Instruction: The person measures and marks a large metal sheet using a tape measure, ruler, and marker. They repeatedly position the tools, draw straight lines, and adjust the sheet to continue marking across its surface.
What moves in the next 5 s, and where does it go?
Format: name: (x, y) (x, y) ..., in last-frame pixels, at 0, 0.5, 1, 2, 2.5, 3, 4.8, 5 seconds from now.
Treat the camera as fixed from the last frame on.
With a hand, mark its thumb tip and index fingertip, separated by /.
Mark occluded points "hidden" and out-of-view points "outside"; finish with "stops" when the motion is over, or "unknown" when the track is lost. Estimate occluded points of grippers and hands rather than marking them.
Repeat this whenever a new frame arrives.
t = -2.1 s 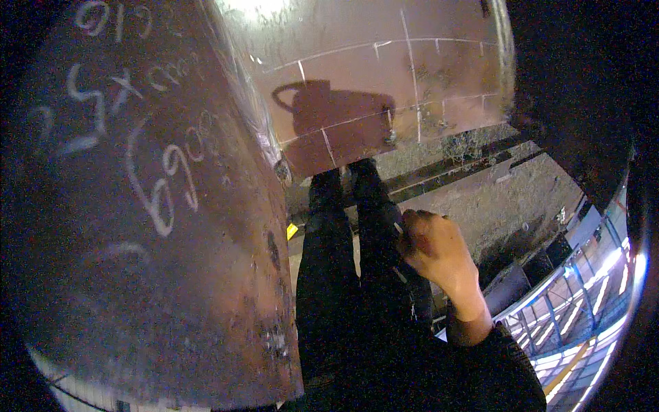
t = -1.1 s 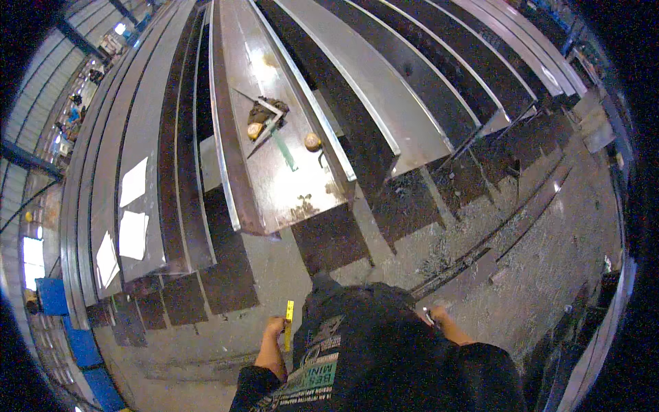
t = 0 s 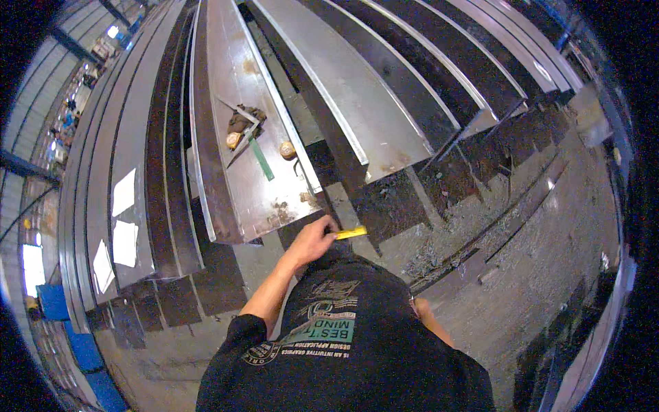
yellow measuring tape strip: (345, 235) (390, 227) (387, 205) (388, 95) stops
white chalk marker: (413, 303) (431, 214) (395, 159) (396, 130) (354, 164) (450, 204) (487, 206) (472, 258)
left hand: (335, 235)/(332, 228) (357, 197)/(359, 189) (353, 170)/(352, 162) (371, 316)/(371, 318) (354, 295)/(356, 295) (345, 316)/(347, 319) (279, 147)/(278, 150) (259, 127)/(249, 131)
right hand: (410, 303)/(412, 306) (427, 218)/(427, 224) (388, 167)/(393, 166) (390, 131)/(394, 134) (360, 169)/(357, 163) (451, 207)/(452, 204) (457, 226)/(457, 225) (440, 260)/(441, 264)

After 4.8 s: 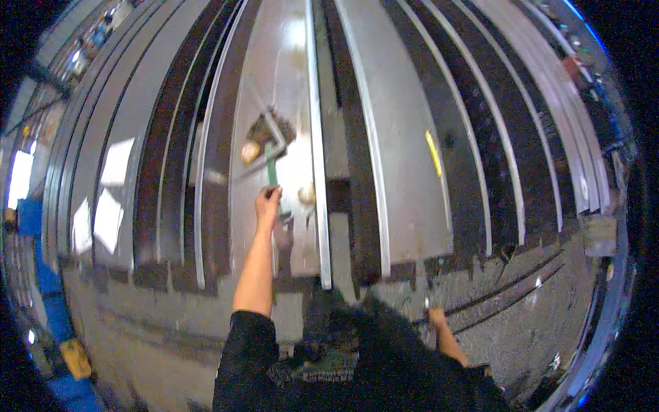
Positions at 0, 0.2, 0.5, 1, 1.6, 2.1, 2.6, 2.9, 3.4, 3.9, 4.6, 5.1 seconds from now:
white chalk marker: (427, 305) (398, 344) (388, 341) (369, 334) (393, 323) (396, 328) (421, 265) (432, 250) (408, 249) (385, 240) (384, 231) (394, 227)
steel L-shaped square ruler: (282, 146) (282, 146) (242, 136) (218, 134) hidden hidden (338, 318) (374, 253) (387, 239) (400, 216) (366, 220) (373, 220)
left hand: (255, 191)/(252, 190) (240, 149)/(226, 146) (251, 143)/(231, 142) (212, 135)/(215, 137) (194, 336)/(196, 341) (216, 411)/outside (324, 307)/(328, 299) (368, 234)/(381, 248) (364, 249)/(358, 251) (349, 201)/(347, 198) (329, 183)/(329, 183) (327, 183)/(328, 184)
right hand: (394, 313)/(394, 310) (368, 338)/(367, 340) (368, 332)/(367, 337) (370, 341)/(372, 343) (391, 324)/(392, 325) (393, 328)/(395, 329) (415, 273)/(407, 270) (422, 256)/(415, 251) (400, 247)/(397, 251) (380, 235)/(373, 241) (378, 231)/(381, 235) (394, 229)/(396, 226)

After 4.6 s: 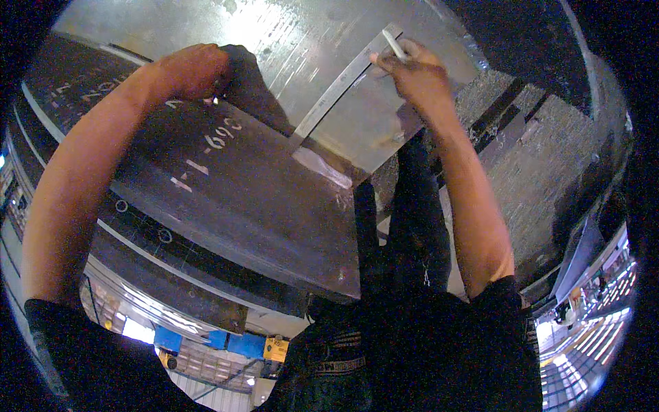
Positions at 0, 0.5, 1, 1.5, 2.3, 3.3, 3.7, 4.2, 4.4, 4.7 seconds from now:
white chalk marker: (394, 44) (407, 33) (407, 44) (413, 55) (416, 54) (391, 50) (389, 51) (391, 19) (398, 22) (397, 25)
steel L-shaped square ruler: (293, 144) (300, 142) (300, 145) (307, 159) (306, 155) (289, 154) (288, 153) (276, 138) (283, 141) (286, 140)
left hand: (216, 84)/(220, 78) (217, 84)/(223, 79) (219, 85)/(219, 77) (226, 92)/(228, 84) (231, 85)/(228, 80) (237, 89)/(237, 90) (239, 87)/(235, 88) (205, 77)/(207, 68) (207, 82)/(208, 73) (209, 83)/(209, 75)
right hand: (382, 58)/(395, 53) (409, 39)/(412, 24) (417, 47)/(397, 32) (432, 58)/(407, 42) (430, 57)/(404, 41) (413, 57)/(395, 28) (407, 59)/(387, 43) (401, 23)/(381, 7) (410, 28)/(387, 8) (412, 31)/(387, 12)

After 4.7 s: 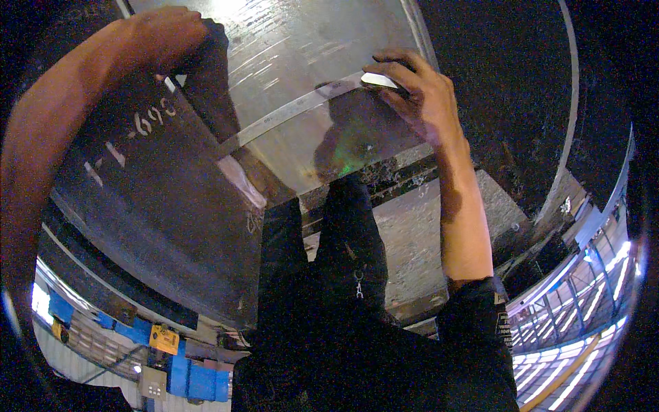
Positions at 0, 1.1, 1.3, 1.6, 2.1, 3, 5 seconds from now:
white chalk marker: (378, 80) (283, 174) (253, 168) (245, 140) (264, 155) (266, 153) (257, 141)
steel L-shaped square ruler: (219, 152) (216, 153) (211, 157) (217, 153) (232, 169) (232, 166) (223, 155)
left hand: (169, 58)/(173, 49) (157, 72)/(164, 65) (142, 78)/(153, 67) (142, 75)/(151, 64) (161, 85)/(171, 81) (160, 75)/(179, 78) (148, 69)/(164, 63)
right hand: (388, 91)/(376, 66) (285, 181)/(291, 160) (256, 179)/(264, 162) (242, 151)/(251, 149) (258, 160)/(269, 167) (256, 153)/(265, 159) (249, 144)/(257, 145)

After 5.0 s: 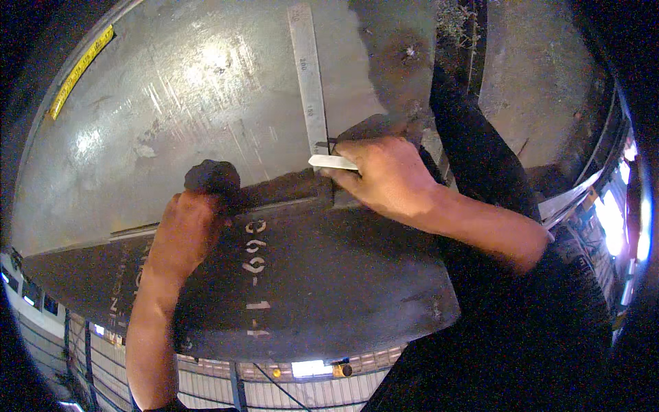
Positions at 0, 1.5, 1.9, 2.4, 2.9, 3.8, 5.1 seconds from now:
white chalk marker: (333, 163) (336, 169) (337, 169) (339, 166) (339, 167) (379, 106) (333, 74)
right hand: (330, 175)/(338, 162) (332, 182)/(341, 167) (332, 181)/(336, 168) (336, 179)/(343, 168) (334, 178)/(343, 168) (410, 146)/(413, 119) (336, 108)/(357, 90)

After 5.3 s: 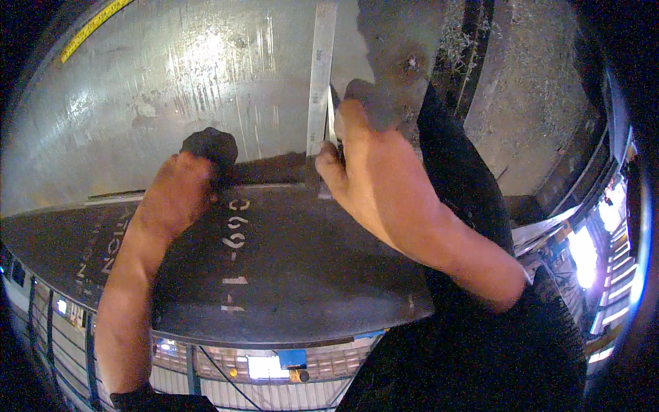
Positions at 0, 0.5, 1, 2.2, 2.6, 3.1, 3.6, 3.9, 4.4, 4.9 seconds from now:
yellow measuring tape strip: (93, 26) (93, 26) (93, 26) (93, 26) (93, 26) (93, 26) (93, 26) (79, 56) (119, 108) (119, 108)
white chalk marker: (331, 116) (320, 183) (358, 193) (559, 88) (537, 53) hidden (578, 47) (561, 73) outside outside
steel L-shaped square ruler: (312, 180) (310, 181) (300, 199) (107, 403) outside hidden (543, 51) (534, 81) outside outside
left hand: (207, 195)/(207, 175) (202, 195)/(203, 173) (175, 201)/(174, 178) (130, 394)/(101, 381) outside unknown
right hand: (330, 152)/(348, 130) (316, 214)/(330, 186) (374, 222)/(376, 196) (552, 88)/(558, 89) (546, 71)/(540, 56) unknown

